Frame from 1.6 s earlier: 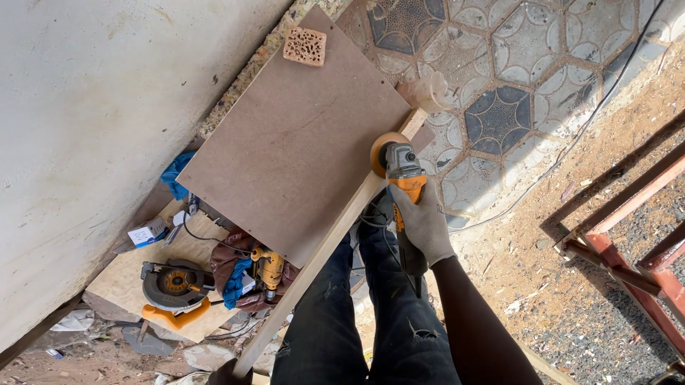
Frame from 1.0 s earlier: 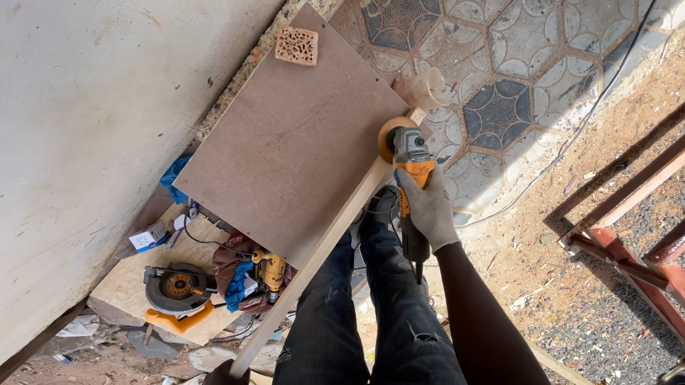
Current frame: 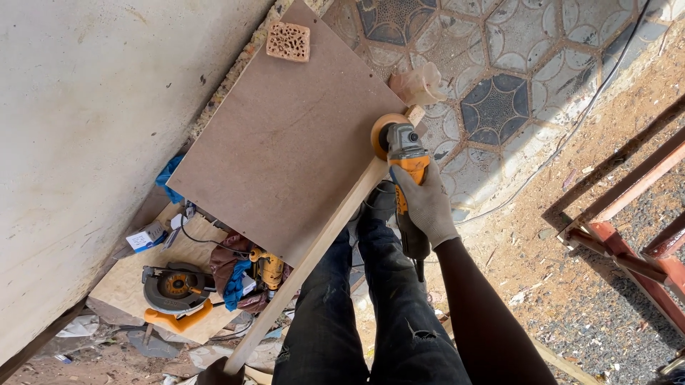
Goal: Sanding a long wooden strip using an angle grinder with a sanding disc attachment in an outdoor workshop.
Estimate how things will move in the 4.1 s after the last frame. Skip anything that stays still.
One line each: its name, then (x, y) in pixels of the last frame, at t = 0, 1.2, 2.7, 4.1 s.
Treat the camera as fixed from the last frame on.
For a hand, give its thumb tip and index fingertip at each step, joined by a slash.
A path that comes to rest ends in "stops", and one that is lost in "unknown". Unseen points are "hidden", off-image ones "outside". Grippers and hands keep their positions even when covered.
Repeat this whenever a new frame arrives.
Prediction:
orange and grey angle grinder: (409, 179) (430, 170) (427, 181) (434, 167)
right hand: (395, 169)/(403, 167) (416, 156)/(420, 153) (412, 177)/(427, 174) (421, 151)/(428, 151)

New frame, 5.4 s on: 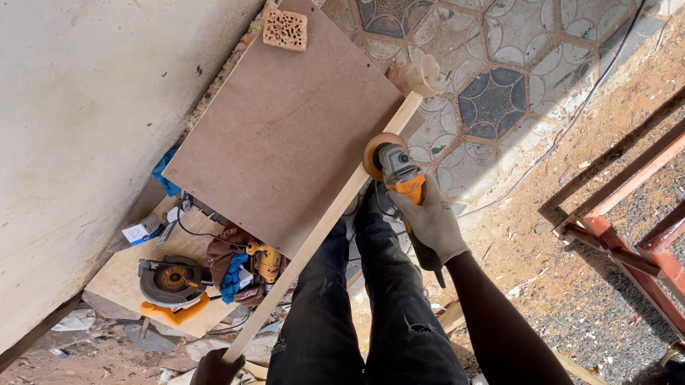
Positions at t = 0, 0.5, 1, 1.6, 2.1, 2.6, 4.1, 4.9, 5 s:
orange and grey angle grinder: (408, 195) (449, 175) (417, 142) (367, 204) (382, 187) (411, 130) (394, 158) (357, 223) (355, 230)
long pale wooden strip: (323, 227) (311, 208) (310, 211) (314, 211) (316, 214) (319, 213) (332, 218) stops
left hand: (245, 357)/(237, 358) (243, 334)/(218, 341) (248, 336)/(224, 343) (250, 337)/(224, 341) (254, 349)/(236, 348) (254, 353)/(239, 351) (261, 348)/(242, 343) stops
right hand: (392, 194)/(407, 190) (439, 159)/(448, 157) (404, 131)/(416, 133) (349, 208)/(369, 197) (366, 184)/(378, 179) (398, 119)/(403, 115) (378, 156)/(389, 149) (340, 230)/(361, 220) (338, 239)/(359, 227)

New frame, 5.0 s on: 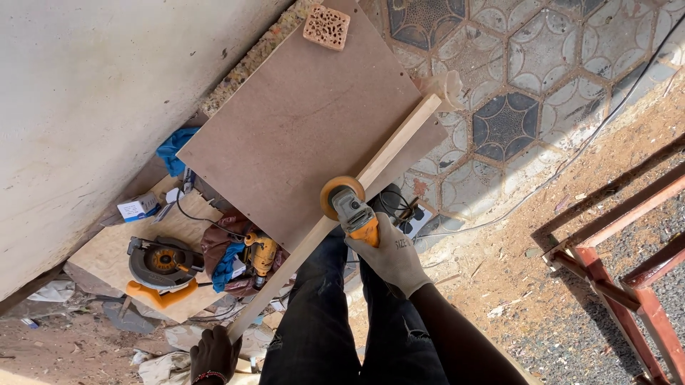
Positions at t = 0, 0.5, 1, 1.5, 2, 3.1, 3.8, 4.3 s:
orange and grey angle grinder: (366, 234) (431, 175) (390, 227) (476, 157) (392, 255) (443, 268) (445, 271) (397, 252)
long pale wooden strip: (332, 218) (330, 215) (341, 214) (347, 212) (361, 181) (310, 128) (312, 129) (297, 149)
left hand: (243, 338)/(223, 334) (247, 333)/(228, 331) (256, 325)/(237, 320) (253, 323)/(233, 315) (265, 299)/(249, 282) (293, 169)/(284, 155) (267, 137)/(288, 141) (406, 283)/(385, 270)
right hand: (348, 242)/(370, 232) (415, 165)/(425, 163) (370, 232)/(387, 221) (465, 141)/(479, 149) (375, 257)/(384, 246) (433, 268)/(434, 235) (433, 266)/(423, 236) (389, 272)/(393, 228)

